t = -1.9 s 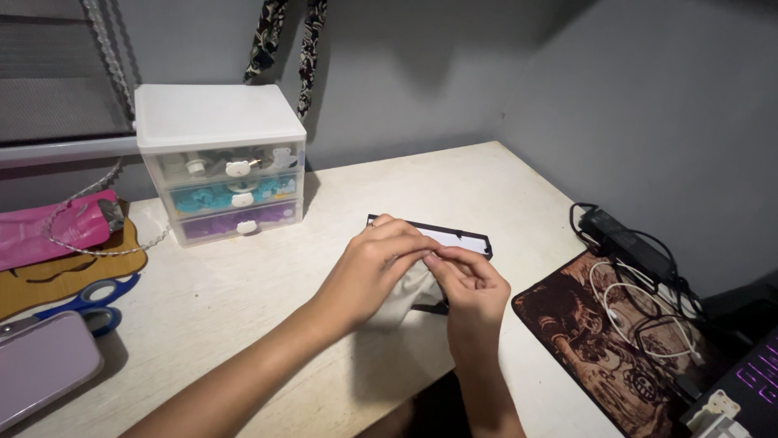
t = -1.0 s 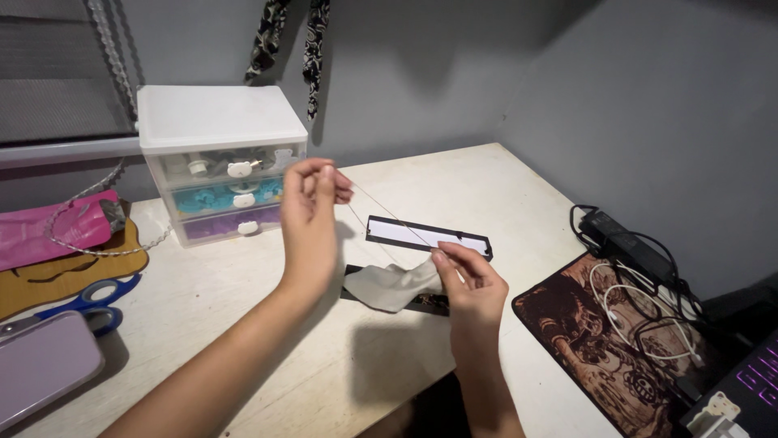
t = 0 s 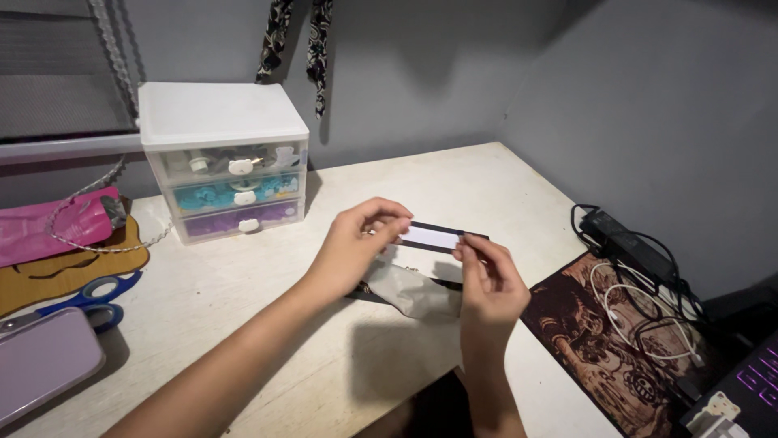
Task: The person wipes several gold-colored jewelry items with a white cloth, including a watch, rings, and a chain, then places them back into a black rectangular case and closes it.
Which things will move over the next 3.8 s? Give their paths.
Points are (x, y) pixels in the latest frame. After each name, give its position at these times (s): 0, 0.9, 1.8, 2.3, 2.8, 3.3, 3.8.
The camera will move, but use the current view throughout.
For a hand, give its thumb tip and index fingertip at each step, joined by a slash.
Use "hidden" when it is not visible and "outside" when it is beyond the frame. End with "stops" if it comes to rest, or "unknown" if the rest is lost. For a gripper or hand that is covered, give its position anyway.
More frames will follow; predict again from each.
white cloth: (416, 292) (412, 290) (464, 288) (437, 275) (421, 287) (436, 282) (425, 286)
thin gold chain: (425, 245) (384, 257) (418, 265) (410, 262) (404, 265) (411, 267) (402, 265)
left hand: (406, 225)/(410, 220) (379, 249)/(381, 240) (402, 270)/(407, 260) (397, 271)/(406, 257) (398, 273)/(400, 265) stops
right hand: (465, 253)/(463, 238) (413, 276)/(420, 274) (476, 261)/(471, 245) (422, 269)/(443, 244) (413, 274)/(412, 262) (426, 270)/(426, 258) (417, 270)/(416, 261)

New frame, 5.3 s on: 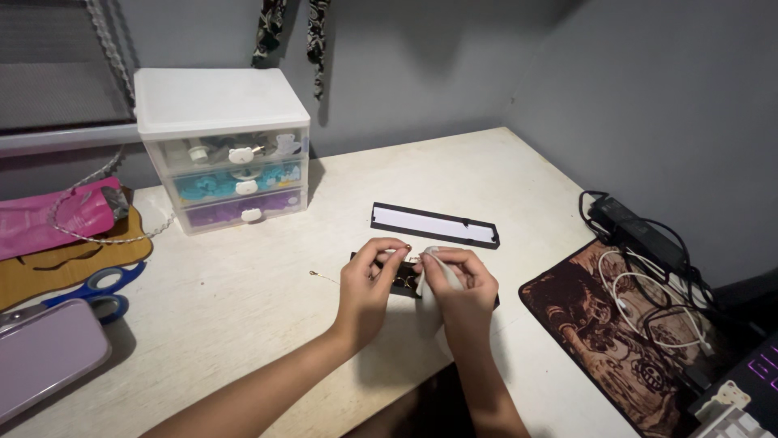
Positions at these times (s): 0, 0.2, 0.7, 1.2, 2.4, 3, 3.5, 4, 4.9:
white cloth: (432, 290) (437, 277) (432, 277) (437, 274) (435, 279) (435, 284) (436, 277) (438, 271) (446, 272)
thin gold chain: (412, 254) (412, 253) (411, 253) (416, 253) (412, 254) (412, 254) (413, 253) (416, 250) (420, 218)
left hand: (402, 256)/(406, 251) (401, 256)/(405, 250) (404, 258)/(409, 253) (405, 261)/(409, 256) (405, 259)/(408, 255) (405, 260)/(408, 255) (405, 259)/(409, 255) (406, 254)/(409, 251) (396, 204)/(404, 205)
right hand: (428, 261)/(431, 257) (430, 258)/(429, 249) (418, 263)/(420, 250) (425, 259)/(427, 248) (424, 261)/(425, 248) (423, 261)/(424, 246) (424, 260)/(425, 245) (429, 253)/(431, 244) (442, 254)/(446, 244)

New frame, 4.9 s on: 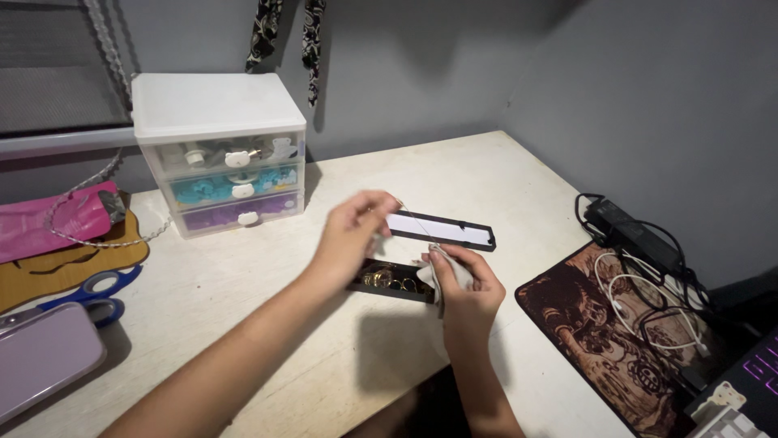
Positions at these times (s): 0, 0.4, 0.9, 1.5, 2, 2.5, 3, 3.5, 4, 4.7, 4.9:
white cloth: (440, 275) (472, 279) (469, 277) (444, 276) (439, 276) (437, 278) (430, 279) (433, 281) (446, 276) (430, 285) (438, 281)
thin gold chain: (415, 221) (428, 222) (436, 239) (429, 240) (428, 244) (426, 239) (420, 235) (393, 212) (400, 224) (411, 253) (413, 246)
left hand: (391, 207)/(399, 209) (395, 208)/(396, 205) (393, 216)/(396, 217) (416, 240)/(428, 219) (422, 248)/(424, 215) (421, 240)/(425, 214) (417, 238)/(423, 215) (365, 180)/(362, 158) (359, 184)/(372, 179) (410, 233)/(425, 220) (408, 229)/(421, 206)
right hand: (437, 257)/(440, 247) (483, 252)/(484, 245) (490, 251)/(489, 249) (443, 253)/(445, 249) (437, 258)/(439, 248) (434, 259)/(436, 251) (429, 259)/(426, 257) (431, 256)/(429, 253) (452, 252)/(450, 247) (420, 265)/(419, 258) (427, 260)/(431, 252)

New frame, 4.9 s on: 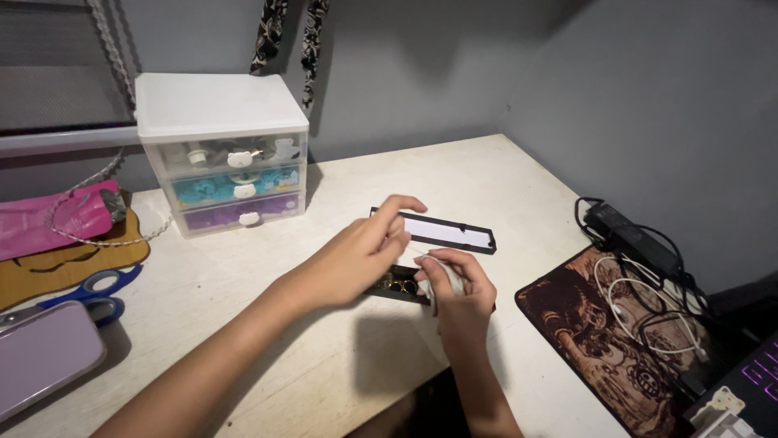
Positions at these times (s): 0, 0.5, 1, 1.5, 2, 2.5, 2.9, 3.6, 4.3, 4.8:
white cloth: (438, 283) (450, 281) (461, 283) (454, 275) (451, 273) (447, 281) (444, 283) (438, 277) (438, 276) (433, 286)
thin gold chain: (413, 248) (392, 226) (399, 230) (427, 248) (418, 252) (418, 248) (418, 247) (421, 249) (419, 248) (422, 242)
left hand: (408, 231)/(421, 208) (346, 174)/(352, 166) (341, 184)/(355, 192) (407, 220)/(429, 232) (414, 224)/(439, 237) (409, 220)/(435, 231) (409, 224)/(436, 231) (410, 222)/(438, 232) (408, 218)/(438, 231) (403, 219)/(433, 222)
right hand: (427, 262)/(430, 254) (450, 251)/(449, 247) (474, 254)/(470, 251) (452, 257)/(457, 250) (438, 262)/(445, 253) (434, 264)/(440, 257) (435, 263)/(443, 255) (432, 264)/(439, 252) (434, 263)/(442, 252) (428, 266)/(437, 258)

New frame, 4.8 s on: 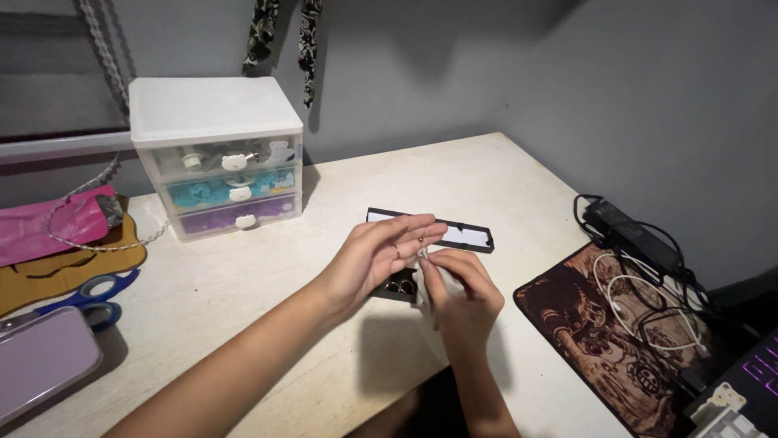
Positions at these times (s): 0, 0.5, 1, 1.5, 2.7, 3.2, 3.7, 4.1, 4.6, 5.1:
white cloth: (430, 285) (402, 289) (411, 292) (431, 279) (365, 329) (363, 333) stops
thin gold chain: (418, 241) (420, 232) (396, 229) (387, 214) (402, 225) (458, 252) (434, 254) (440, 251) (458, 237) (505, 235)
left hand: (398, 218)/(429, 221) (422, 234)/(434, 207) (377, 189)/(384, 173) (335, 171)/(343, 154) (406, 182)/(419, 157) (482, 218)/(495, 190) (436, 230)/(452, 194) (446, 227)/(431, 156) (377, 266)/(374, 252) (386, 293)/(383, 278)
right hand: (424, 265)/(434, 257) (413, 265)/(419, 260) (411, 265)/(419, 258) (431, 255)/(438, 252) (378, 334)/(363, 315) (361, 413)/(320, 341) (456, 266)/(466, 256) (449, 234)/(448, 220) (501, 196)/(497, 184) (544, 184)/(542, 170)

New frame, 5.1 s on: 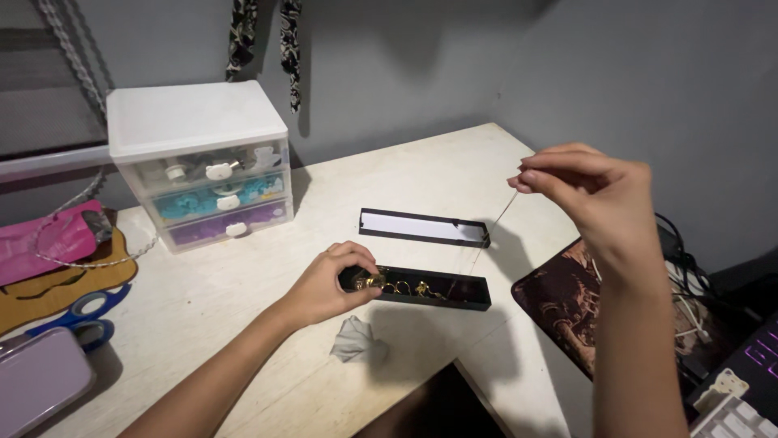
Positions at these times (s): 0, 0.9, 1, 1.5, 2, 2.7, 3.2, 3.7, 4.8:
thin gold chain: (489, 234) (463, 283) (459, 288) (456, 292) hidden hidden hidden hidden hidden
gold watch: (371, 281) (371, 281) (371, 281) (371, 281) (379, 278) (401, 271) (379, 274) (373, 281) (372, 273)
left hand: (375, 296)/(372, 280) (366, 283)/(359, 276) (365, 283)/(358, 274) (374, 287)/(365, 279) (372, 281)/(368, 277) (384, 261)/(384, 261) (359, 267)/(353, 269) (352, 272)/(351, 275) (344, 300)/(350, 265)
right hand: (528, 178)/(525, 163) (471, 274)/(464, 268) (470, 281)/(460, 274) (441, 270)/(432, 265) (416, 291)/(411, 284) (450, 275)/(443, 272) (408, 279)/(408, 275) (422, 279)/(419, 274) (468, 271)/(460, 266)

